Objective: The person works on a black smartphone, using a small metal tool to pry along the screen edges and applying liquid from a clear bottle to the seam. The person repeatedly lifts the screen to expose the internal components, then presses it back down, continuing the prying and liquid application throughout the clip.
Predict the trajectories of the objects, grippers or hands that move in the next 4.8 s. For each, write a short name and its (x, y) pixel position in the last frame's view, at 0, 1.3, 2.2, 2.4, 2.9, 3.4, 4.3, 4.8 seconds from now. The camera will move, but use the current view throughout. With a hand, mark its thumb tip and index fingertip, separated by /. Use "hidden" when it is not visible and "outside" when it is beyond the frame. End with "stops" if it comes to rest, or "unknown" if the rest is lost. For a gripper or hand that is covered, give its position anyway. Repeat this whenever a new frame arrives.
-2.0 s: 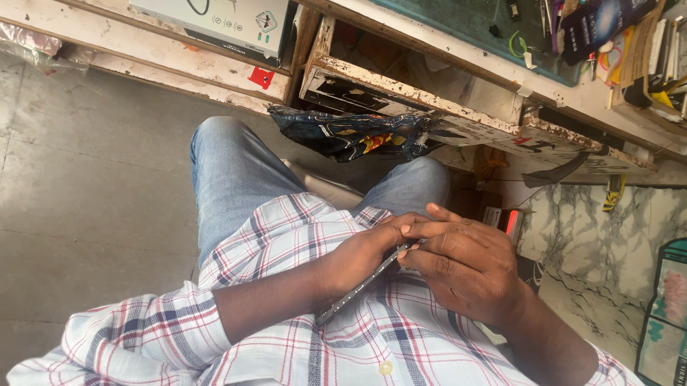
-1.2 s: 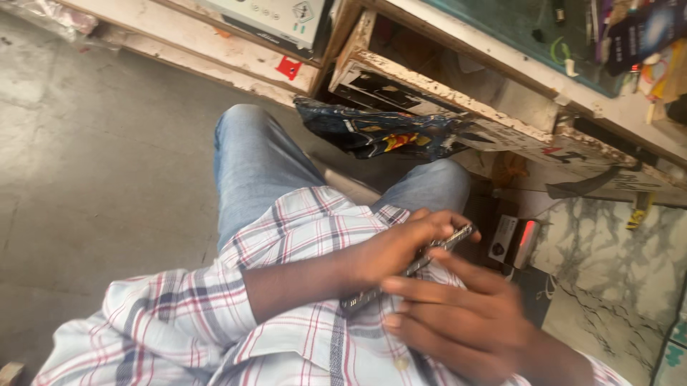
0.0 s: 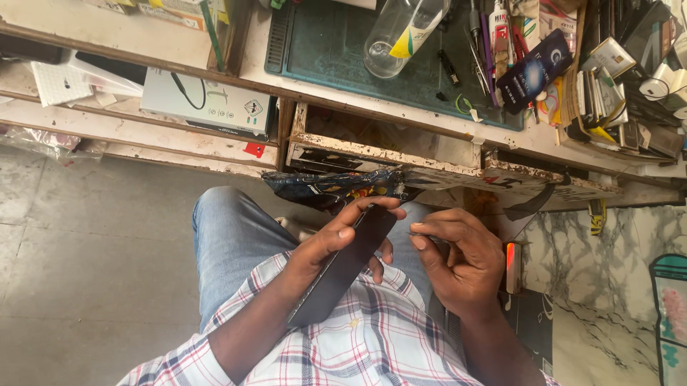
black smartphone: (342, 266) (348, 231) (334, 242) (341, 238) (347, 234) stops
small metal pry tool: (421, 236) (384, 220) (376, 216) (377, 213) stops
left hand: (348, 231)/(393, 203) (375, 226)/(359, 162) (326, 213)/(318, 165) (328, 218)/(321, 166) (343, 212)/(335, 169) (341, 211)/(336, 171) (339, 216)/(336, 179) (336, 219)/(336, 179)
right hand: (414, 237)/(418, 228) (390, 223)/(385, 219) (378, 222)/(375, 216) (381, 220)/(378, 214) stops

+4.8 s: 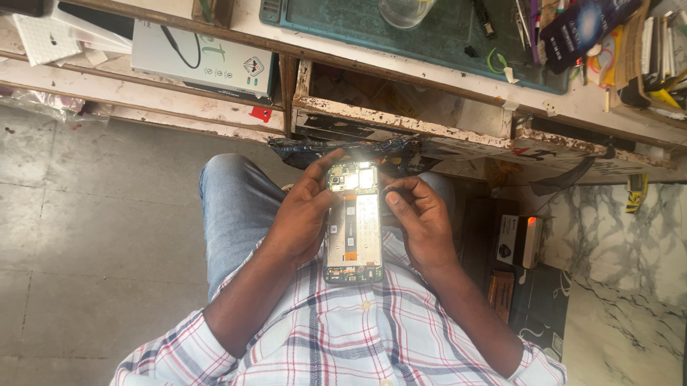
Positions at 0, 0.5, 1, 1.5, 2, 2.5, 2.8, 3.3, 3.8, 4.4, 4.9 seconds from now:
black smartphone: (353, 222) (355, 220) (354, 214) (354, 213) (352, 209) (343, 212) (339, 220) (327, 216) (331, 213) (343, 230) (349, 234)
small metal pry tool: (388, 191) (388, 189) (389, 188) (391, 190) (389, 192) (376, 218) (370, 236) (384, 211) (403, 196) (401, 182) (397, 183)
left hand: (339, 201)/(340, 153) (339, 200)/(338, 148) (338, 197)/(333, 143) (333, 197)/(329, 142) (330, 195)/(322, 141) (343, 181)/(327, 139) (342, 189)/(333, 140) (312, 188)/(354, 144) (292, 161)/(352, 137) (332, 168)/(391, 165) (338, 177)/(397, 196)
right hand: (390, 198)/(388, 193) (392, 196)/(389, 192) (391, 193)/(388, 189) (393, 194)/(390, 190) (393, 197)/(389, 192) (383, 225)/(381, 219) (380, 240)/(375, 233) (397, 217)/(394, 208) (407, 201)/(409, 191) (407, 191)/(412, 177) (402, 191)/(406, 175)

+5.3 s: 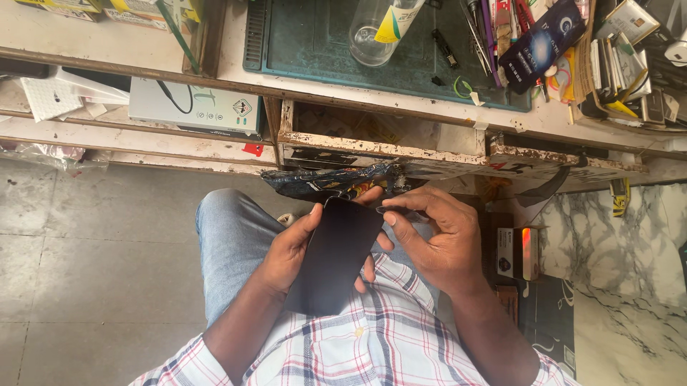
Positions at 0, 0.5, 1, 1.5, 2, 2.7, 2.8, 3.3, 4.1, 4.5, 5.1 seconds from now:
black smartphone: (335, 256) (337, 259) (338, 258) (339, 260) (344, 268) (351, 275) (352, 278) (355, 288) (357, 301) (367, 290) (372, 288)
small metal pry tool: (383, 209) (375, 207) (370, 203) (367, 211) (358, 211) (376, 216) (376, 221) (374, 240) (391, 245) (400, 247) (418, 245)
left hand: (317, 200)/(375, 191) (325, 206)/(378, 219) (327, 206)/(373, 242) (331, 207)/(376, 242) (343, 213)/(379, 249) (357, 218)/(387, 251) (359, 221)/(387, 254) (367, 231)/(391, 252) (382, 240)/(405, 253) (387, 240)/(405, 245) (394, 245)/(408, 249)
right hand: (390, 217)/(390, 203) (382, 214)/(384, 201) (378, 209)/(379, 198) (374, 213)/(374, 205) (367, 211)/(367, 200) (390, 211)/(377, 205) (389, 214)/(377, 210) (389, 230)/(375, 230) (403, 254)/(385, 250) (414, 245)/(406, 238) (429, 242)/(422, 236)

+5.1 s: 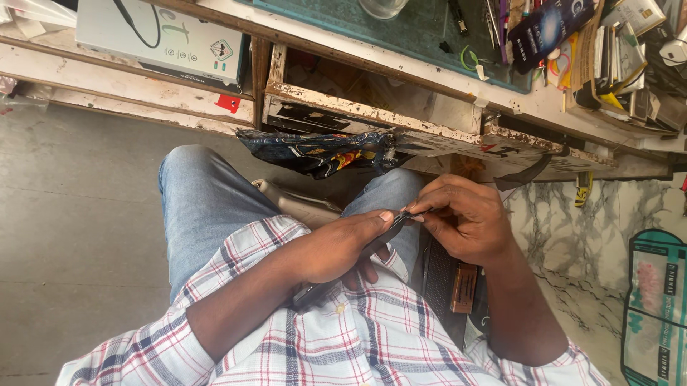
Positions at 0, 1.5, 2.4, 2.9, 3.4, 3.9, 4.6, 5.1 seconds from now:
black smartphone: (356, 257) (360, 270) (363, 267) (359, 269) (357, 272) (340, 282) (338, 272) (340, 285)
small metal pry tool: (410, 216) (413, 239) (420, 250) (409, 249) hidden hidden hidden hidden
left hand: (386, 214)/(396, 220) (398, 234)/(404, 230) (390, 243)/(410, 230) (390, 241)/(404, 246) (395, 242)/(413, 242) (382, 255)/(395, 258) (387, 223)/(407, 245) (387, 238)/(404, 257)
right hand: (421, 213)/(417, 207) (424, 239)/(419, 235) (430, 242)/(427, 241) (420, 247)/(416, 241) (400, 257)/(398, 251) (379, 271)/(371, 260) (378, 274)/(366, 260) (373, 286)/(364, 274)

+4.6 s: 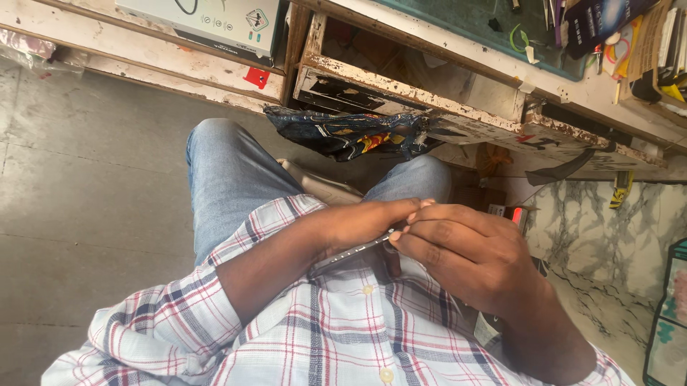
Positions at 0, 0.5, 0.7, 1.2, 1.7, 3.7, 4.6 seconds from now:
black smartphone: (365, 250) (366, 263) (363, 264) (360, 258) (354, 262) (412, 236) (365, 234)
left hand: (420, 204)/(438, 229) (418, 219)/(433, 241) (414, 214)/(428, 241) (407, 244)/(421, 236) (411, 222)/(430, 223) (433, 235)/(439, 242) (418, 189)/(429, 194)
right hand: (411, 253)/(401, 237) (403, 266)/(397, 252) (392, 258)/(389, 249) (380, 256)/(373, 244) (370, 264)/(360, 251) (325, 292)/(313, 270) (388, 242)/(391, 234)

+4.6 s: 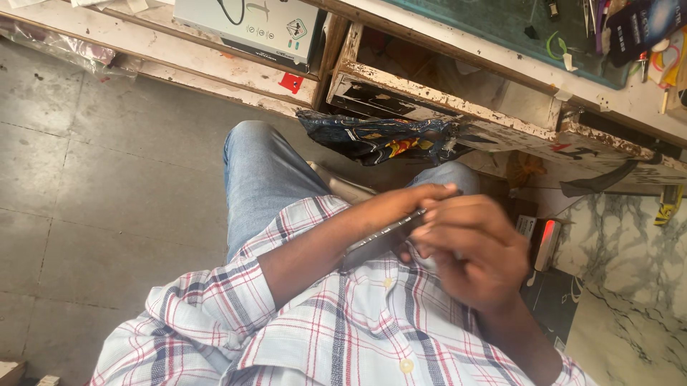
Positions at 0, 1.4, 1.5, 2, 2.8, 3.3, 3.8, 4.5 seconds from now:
black smartphone: (392, 234) (415, 199) (416, 202) (411, 194) (412, 210) (425, 205) stops
small metal pry tool: hidden (472, 157) (469, 158) (478, 156) (467, 174) (471, 175) (471, 179) (468, 180)
left hand: (447, 192)/(457, 198) (434, 151)/(475, 129) (431, 156)/(473, 130) (419, 140)/(457, 123) (441, 171)/(472, 155) (449, 175)/(481, 154) (445, 175)/(478, 157) (448, 178)/(474, 161)
right hand: (416, 239)/(419, 232) (472, 165)/(487, 153) (468, 165)/(483, 153) (478, 164)/(493, 149) (473, 176)/(484, 169) (480, 175)/(486, 170) (476, 182)/(486, 173) (482, 179)/(483, 173)

